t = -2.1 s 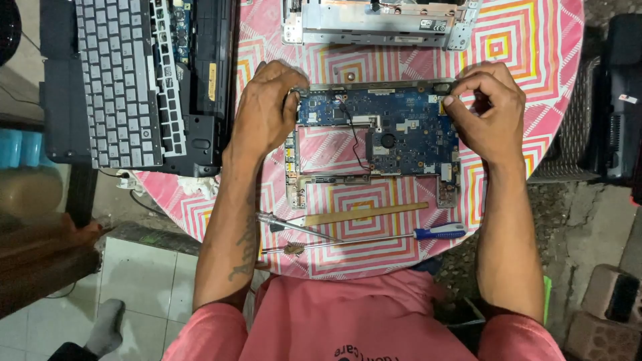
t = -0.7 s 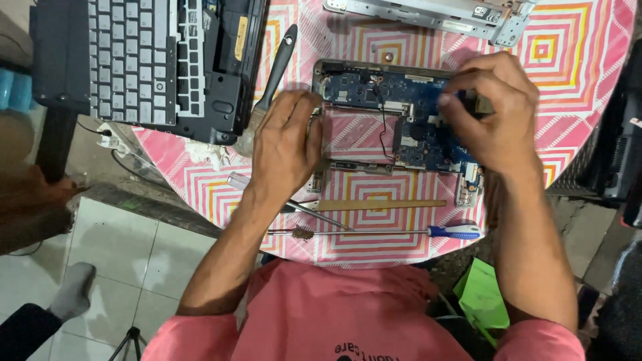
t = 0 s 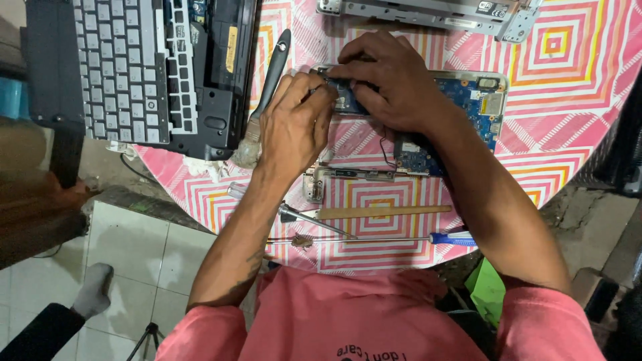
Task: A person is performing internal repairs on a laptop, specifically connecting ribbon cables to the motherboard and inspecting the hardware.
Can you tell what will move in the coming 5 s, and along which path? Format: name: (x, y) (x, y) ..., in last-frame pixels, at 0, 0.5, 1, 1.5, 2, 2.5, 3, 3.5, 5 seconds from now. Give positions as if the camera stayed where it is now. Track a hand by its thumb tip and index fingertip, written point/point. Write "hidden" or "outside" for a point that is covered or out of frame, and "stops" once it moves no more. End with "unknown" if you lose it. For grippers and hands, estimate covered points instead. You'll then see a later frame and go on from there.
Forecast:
left hand: (324, 96)/(328, 100) (338, 98)/(341, 98) (343, 92)/(345, 98) (340, 93)/(339, 97) (331, 92)/(329, 95) (332, 79)/(330, 79) (339, 87)/(336, 82) (342, 90)/(339, 86) (336, 102)/(332, 104)
right hand: (359, 83)/(329, 70) (357, 82)/(333, 71) (354, 86)/(336, 73) (355, 88)/(334, 73) (352, 88)/(333, 72) (347, 89)/(346, 80) (346, 90)/(347, 85) (343, 87)/(349, 86) (354, 93)/(338, 76)

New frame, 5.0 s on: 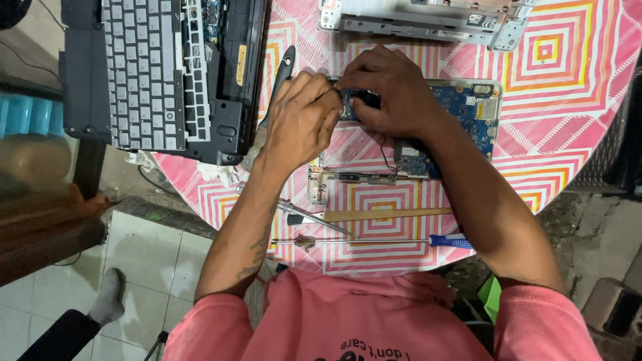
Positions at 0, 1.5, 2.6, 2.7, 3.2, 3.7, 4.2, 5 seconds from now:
left hand: (336, 110)/(333, 111) (314, 90)/(323, 80) (319, 87)/(322, 80) (319, 85)/(322, 80) (317, 88)/(326, 83) (313, 96)/(326, 86) (313, 92)/(320, 83) (313, 87)/(314, 84)

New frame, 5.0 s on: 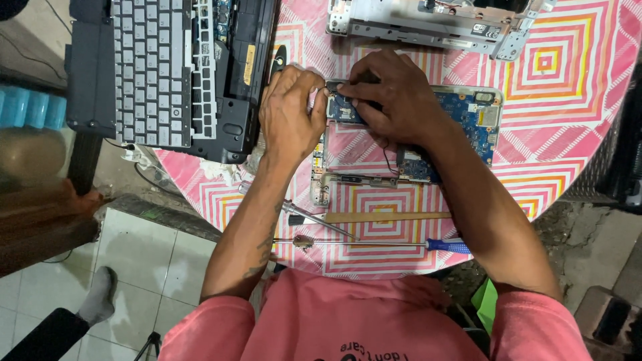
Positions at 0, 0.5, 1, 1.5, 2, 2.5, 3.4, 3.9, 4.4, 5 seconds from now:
left hand: (319, 89)/(320, 86) (319, 92)/(323, 88) (318, 90)/(323, 89) (313, 94)/(320, 82) (313, 92)/(327, 82) (319, 98)/(335, 82) (318, 98)/(322, 91) stops
right hand: (356, 97)/(339, 90) (358, 96)/(339, 90) (353, 95)/(340, 86) (355, 96)/(341, 88) (349, 94)/(338, 87) (345, 93)/(345, 87) (334, 91)/(334, 84) (338, 92)/(335, 85) (333, 92)/(331, 87) (359, 88)/(343, 83)

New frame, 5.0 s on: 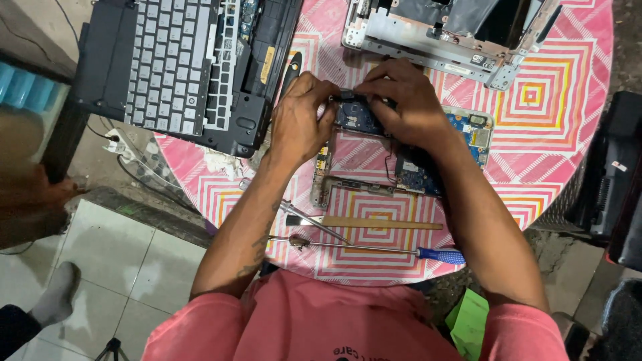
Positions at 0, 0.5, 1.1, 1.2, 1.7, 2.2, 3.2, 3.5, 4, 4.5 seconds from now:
left hand: (329, 105)/(336, 95) (330, 104)/(336, 95) (330, 103)/(335, 93) (331, 103)/(337, 98) (334, 105)/(337, 96) (339, 104)/(338, 102) (331, 96)/(334, 101) (341, 88)/(339, 99) stops
right hand: (370, 98)/(356, 92) (362, 108)/(355, 97) (361, 102)/(356, 93) (359, 103)/(353, 90) (357, 102)/(355, 92) (360, 107)/(355, 98) (364, 108)/(352, 96) (362, 111)/(353, 95) stops

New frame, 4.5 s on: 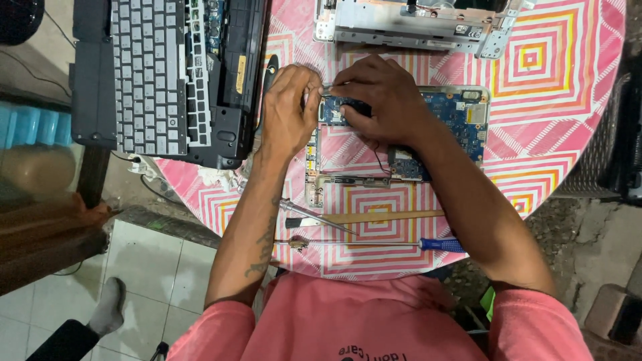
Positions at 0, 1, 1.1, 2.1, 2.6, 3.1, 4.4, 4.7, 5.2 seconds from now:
left hand: (316, 84)/(315, 91) (313, 88)/(315, 86) (314, 89)/(314, 87) (319, 88)/(318, 89) (312, 91)/(319, 85) (308, 90)/(315, 90) (302, 98)/(316, 89) (303, 100)/(317, 89) (311, 93)/(316, 89)
right hand: (344, 107)/(333, 92) (354, 92)/(338, 84) (353, 93)/(338, 85) (348, 100)/(331, 93) (347, 99)/(334, 92) (346, 101)/(333, 92) (344, 104)/(330, 91) (345, 103)/(328, 91) (342, 108)/(329, 94)

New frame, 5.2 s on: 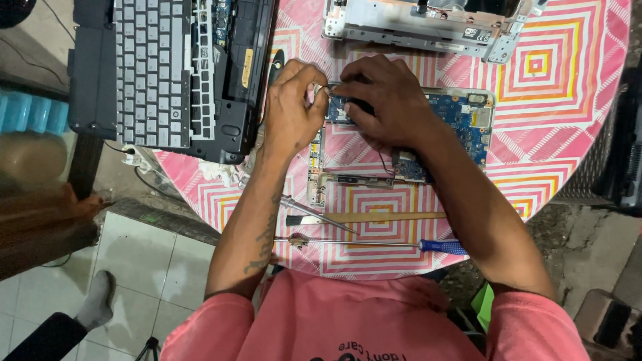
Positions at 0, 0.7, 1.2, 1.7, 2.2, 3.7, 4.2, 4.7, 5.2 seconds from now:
left hand: (318, 90)/(323, 87) (314, 92)/(324, 89) (307, 99)/(324, 93) (313, 93)/(324, 86) (314, 85)/(325, 82) (316, 111)/(321, 107) (280, 184)/(273, 174) (326, 196)/(323, 201) (489, 91)/(485, 97)
right hand: (348, 106)/(336, 91) (351, 98)/(338, 91) (349, 101)/(338, 91) (379, 69)/(369, 63) (436, 54)/(424, 51) (355, 240)/(355, 243) (355, 241)/(354, 240) (375, 247)/(370, 246) (509, 112)/(521, 95)

